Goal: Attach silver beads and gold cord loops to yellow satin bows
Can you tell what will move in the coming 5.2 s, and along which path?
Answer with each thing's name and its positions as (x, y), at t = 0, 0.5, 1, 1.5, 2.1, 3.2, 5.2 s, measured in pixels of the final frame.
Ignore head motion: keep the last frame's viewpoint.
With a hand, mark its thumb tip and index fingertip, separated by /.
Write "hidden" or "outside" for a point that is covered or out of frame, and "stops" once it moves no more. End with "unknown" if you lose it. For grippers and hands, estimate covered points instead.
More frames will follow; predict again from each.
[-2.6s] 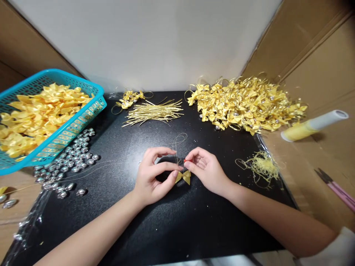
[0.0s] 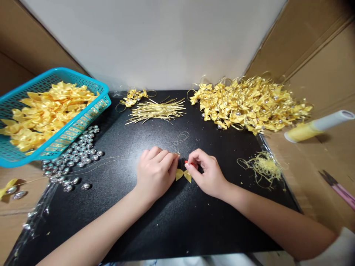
red needle threader: (188, 163) (189, 162) (199, 165) (205, 169) (213, 160) hidden (216, 149)
sewing needle: (180, 157) (169, 149) (157, 141) (156, 142) (129, 127) (177, 132) hidden
length of thin gold thread: (178, 143) (176, 147) (175, 150) (175, 151) (161, 146) (178, 148) (160, 117)
left hand: (177, 156)/(175, 161) (166, 147)/(164, 153) (156, 143)/(155, 149) (152, 142)/(154, 145) (127, 130)/(130, 134) (171, 133)/(172, 137) unknown
right hand: (187, 165)/(190, 167) (188, 165)/(191, 167) (195, 167)/(200, 170) (200, 169)/(205, 173) (207, 156)/(207, 158) (186, 139)/(185, 148) (173, 144)/(175, 151)

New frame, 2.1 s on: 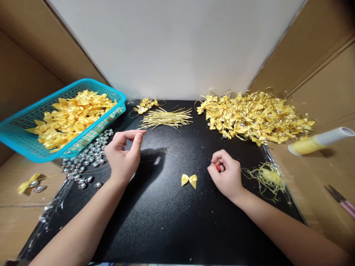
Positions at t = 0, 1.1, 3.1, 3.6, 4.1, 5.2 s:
red needle threader: (217, 168) hidden (221, 157) stops
sewing needle: (143, 132) (186, 139) hidden hidden hidden hidden
length of thin gold thread: (169, 151) (187, 154) (171, 124) hidden hidden hidden
left hand: (142, 134)/(143, 138) (181, 140)/(182, 143) unknown
right hand: (211, 164)/(212, 165) (194, 146)/(193, 154) (181, 149)/(182, 157) (168, 156)/(165, 160) (175, 100)/(168, 95) (157, 181)/(163, 185)

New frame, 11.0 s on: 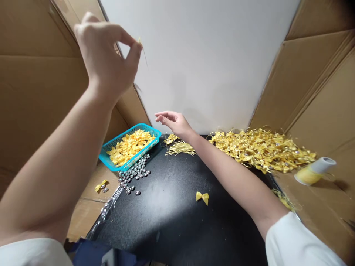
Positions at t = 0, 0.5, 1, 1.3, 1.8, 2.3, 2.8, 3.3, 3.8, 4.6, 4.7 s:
sewing needle: (145, 58) (143, 68) (141, 77) (140, 82) (153, 85) (159, 92) (157, 87) (136, 54) (145, 70) stops
length of thin gold thread: (165, 151) (169, 163) (170, 167) (170, 171) (157, 118) (157, 107) (158, 107) (157, 144) (162, 151) (154, 127) (155, 129)
left hand: (147, 49)/(135, 51) (149, 94)/(148, 99) (144, 94)/(142, 96) (138, 80)/(134, 80) (149, 74)/(147, 79) (154, 80)/(152, 86) (153, 76)/(153, 80) (125, 25)/(123, 25) (147, 60)/(139, 59) (140, 56)/(141, 56) (137, 54)/(138, 53)
right hand: (156, 118)/(154, 118) (173, 147)/(173, 150) (181, 158)/(180, 161) (180, 166)/(180, 168) (166, 117)/(163, 117) (154, 109)/(143, 111) (156, 122)/(158, 131) (160, 183)/(166, 191) (161, 243)/(164, 233) (160, 148)/(157, 149) (162, 149)/(159, 151)

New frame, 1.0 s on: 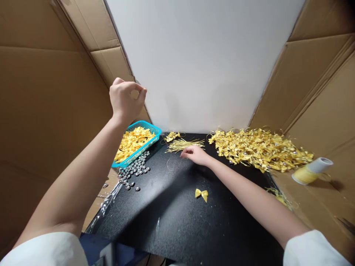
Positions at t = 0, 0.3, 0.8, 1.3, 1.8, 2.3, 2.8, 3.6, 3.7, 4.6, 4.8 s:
sewing needle: (145, 73) (143, 77) (156, 81) (162, 87) (160, 82) (140, 49) (148, 65) (148, 66) (146, 65) (142, 69) (144, 71)
length of thin gold thread: (170, 164) (170, 167) (159, 114) (159, 103) (161, 103) (158, 140) (164, 147) (156, 123) (156, 125) (159, 142) (161, 143)
left hand: (147, 90)/(144, 92) (141, 75)/(137, 75) (153, 69)/(150, 74) (158, 75)/(156, 82) (157, 72)/(157, 76) (130, 18)/(128, 19) (151, 55)/(143, 54) (144, 51)/(146, 51) (142, 49)/(142, 48) (138, 51)/(135, 51) (141, 55)/(136, 54)
right hand: (181, 155)/(180, 158) (179, 163)/(180, 165) (168, 114)/(164, 113) (156, 105)/(146, 107) (158, 118)/(160, 128) (160, 180)/(165, 187) (160, 237)/(163, 228) (160, 145)/(157, 146) (162, 146)/(160, 148) (177, 147)/(172, 142) (182, 143)/(176, 138)

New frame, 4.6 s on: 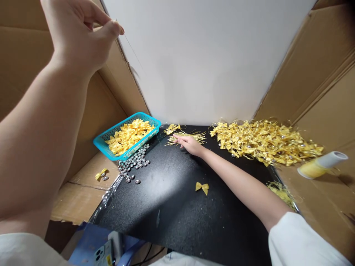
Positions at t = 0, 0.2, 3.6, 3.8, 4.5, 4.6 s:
sewing needle: (131, 48) (134, 51) hidden (143, 182) hidden hidden
length of thin gold thread: (157, 134) (158, 136) (189, 187) (192, 176) (214, 176) (189, 177)
right hand: (177, 140)/(171, 135) (182, 136)/(175, 130) (249, 176)/(256, 189) (250, 168)/(253, 176) (246, 171)/(247, 178) (245, 173)/(246, 181)

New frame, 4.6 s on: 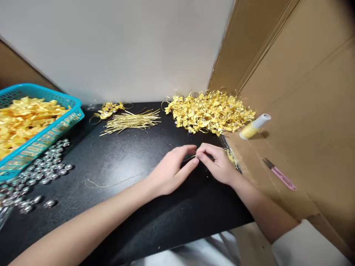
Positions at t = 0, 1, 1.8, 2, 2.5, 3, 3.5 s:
length of thin gold thread: (128, 180) (135, 174) stops
left hand: (193, 162)/(192, 161) (191, 153)/(177, 167) (190, 151)/(195, 150) (191, 151)/(197, 152) (194, 155)/(193, 170) (195, 156)/(200, 167) (196, 159)/(199, 170)
right hand: (198, 153)/(199, 160) (191, 161)/(190, 163) (201, 160)/(201, 165) (207, 151)/(207, 156) (195, 157)/(191, 154) (207, 144)/(205, 147) (203, 153)/(199, 142)

